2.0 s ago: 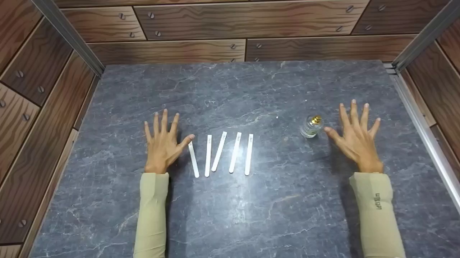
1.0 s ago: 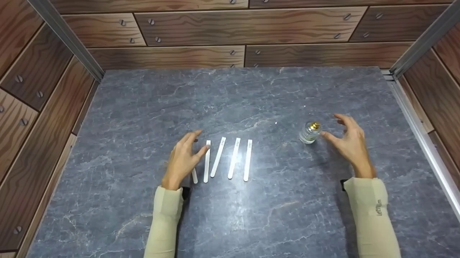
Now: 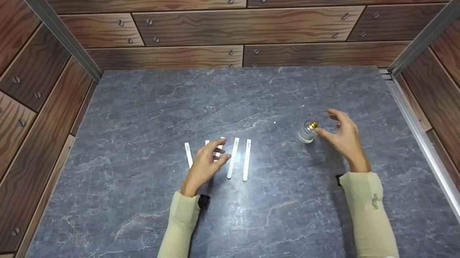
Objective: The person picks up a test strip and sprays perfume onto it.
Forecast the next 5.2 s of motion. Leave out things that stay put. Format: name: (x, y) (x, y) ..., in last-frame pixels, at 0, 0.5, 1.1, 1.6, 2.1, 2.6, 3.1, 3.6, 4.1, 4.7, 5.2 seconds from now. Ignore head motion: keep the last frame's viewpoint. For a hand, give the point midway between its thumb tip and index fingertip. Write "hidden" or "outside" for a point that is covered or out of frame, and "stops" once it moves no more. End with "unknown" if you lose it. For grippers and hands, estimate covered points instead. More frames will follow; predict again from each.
white paper test strip: (247, 160) (247, 160) (247, 160) (247, 160) (247, 160) (247, 160) (248, 158) (249, 158) (253, 157) (260, 161) (261, 166)
left hand: (235, 151) (244, 157) (247, 160) (248, 162) (250, 163) (253, 167) (252, 167) (256, 169) (256, 170) (256, 168) (257, 172)

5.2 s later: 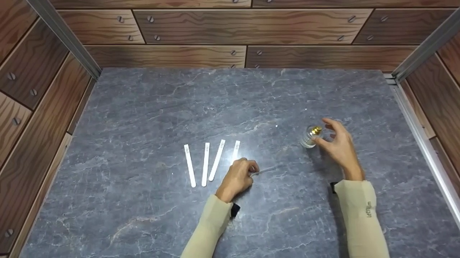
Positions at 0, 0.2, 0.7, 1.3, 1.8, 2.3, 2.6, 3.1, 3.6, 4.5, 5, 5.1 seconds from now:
glass perfume bottle with gold sprayer: (311, 137) (311, 137) (311, 137) (311, 137) (311, 137) (312, 136) (313, 137) (315, 137) (317, 138) (303, 141) (297, 141) (296, 141)
white paper test strip: (262, 171) (261, 161) (258, 153) (256, 152) (256, 150) (255, 149) (257, 150) stops
left hand: (258, 176) (257, 177) (259, 169) (261, 166) (260, 165) (260, 164) (262, 165) stops
right hand: (322, 132) (322, 133) (322, 132) (320, 133) (318, 135) (318, 136) (318, 137) (323, 130) (319, 130) (300, 138) (295, 139) (296, 139)

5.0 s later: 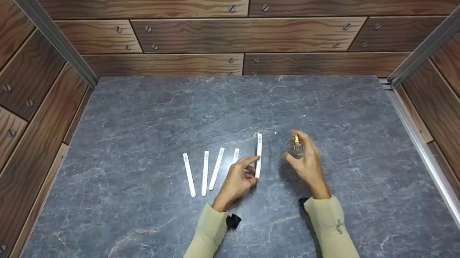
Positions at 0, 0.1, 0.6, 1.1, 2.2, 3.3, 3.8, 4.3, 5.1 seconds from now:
glass perfume bottle with gold sprayer: (296, 148) (296, 148) (299, 147) (300, 148) (315, 145) stops
white paper test strip: (259, 156) (259, 156) (258, 156) (258, 156) (260, 146) (274, 136) (276, 132) (271, 122) (272, 124)
left hand: (264, 170) (263, 170) (264, 170) (263, 169) (267, 161) (280, 153) (280, 147) (276, 133) (262, 136)
right hand: (295, 146) (295, 146) (297, 145) (298, 145) (313, 141) stops

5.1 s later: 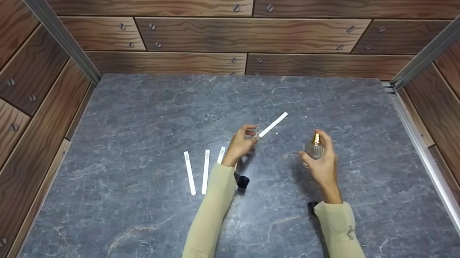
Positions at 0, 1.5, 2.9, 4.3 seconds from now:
glass perfume bottle with gold sprayer: (315, 148) (313, 150) (317, 151) (298, 146)
white paper test strip: (237, 158) (237, 158) (245, 165) (259, 151)
left hand: (263, 136) (234, 169) (244, 180) (263, 166)
right hand: (313, 145) (311, 145) (314, 147) (297, 142)

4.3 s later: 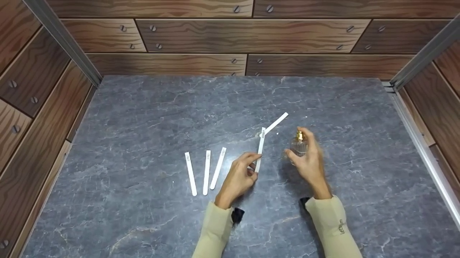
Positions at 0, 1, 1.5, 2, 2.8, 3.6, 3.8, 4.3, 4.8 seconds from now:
glass perfume bottle with gold sprayer: (299, 146) (303, 145) (308, 144) (313, 142) stops
white paper test strip: (260, 150) (260, 151) (258, 150) (258, 148) (255, 140) (253, 132) (254, 130) (259, 124) (259, 121)
left hand: (264, 166) (263, 167) (262, 166) (262, 164) (260, 156) (260, 149) (260, 147) (262, 140) (262, 136)
right hand: (297, 142) (301, 140) (308, 139) (311, 139) stops

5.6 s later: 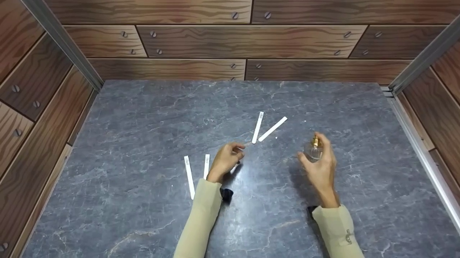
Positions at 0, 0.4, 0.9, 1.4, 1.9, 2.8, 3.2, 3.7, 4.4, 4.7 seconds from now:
white paper test strip: (217, 164) (217, 164) (217, 164) (217, 164) (217, 164) (212, 170) (217, 170) (226, 169) (226, 162) (230, 156)
left hand: (250, 154) (244, 157) (235, 161) (224, 163) (221, 166) (222, 173) (223, 174) (226, 176) (234, 167) (241, 162)

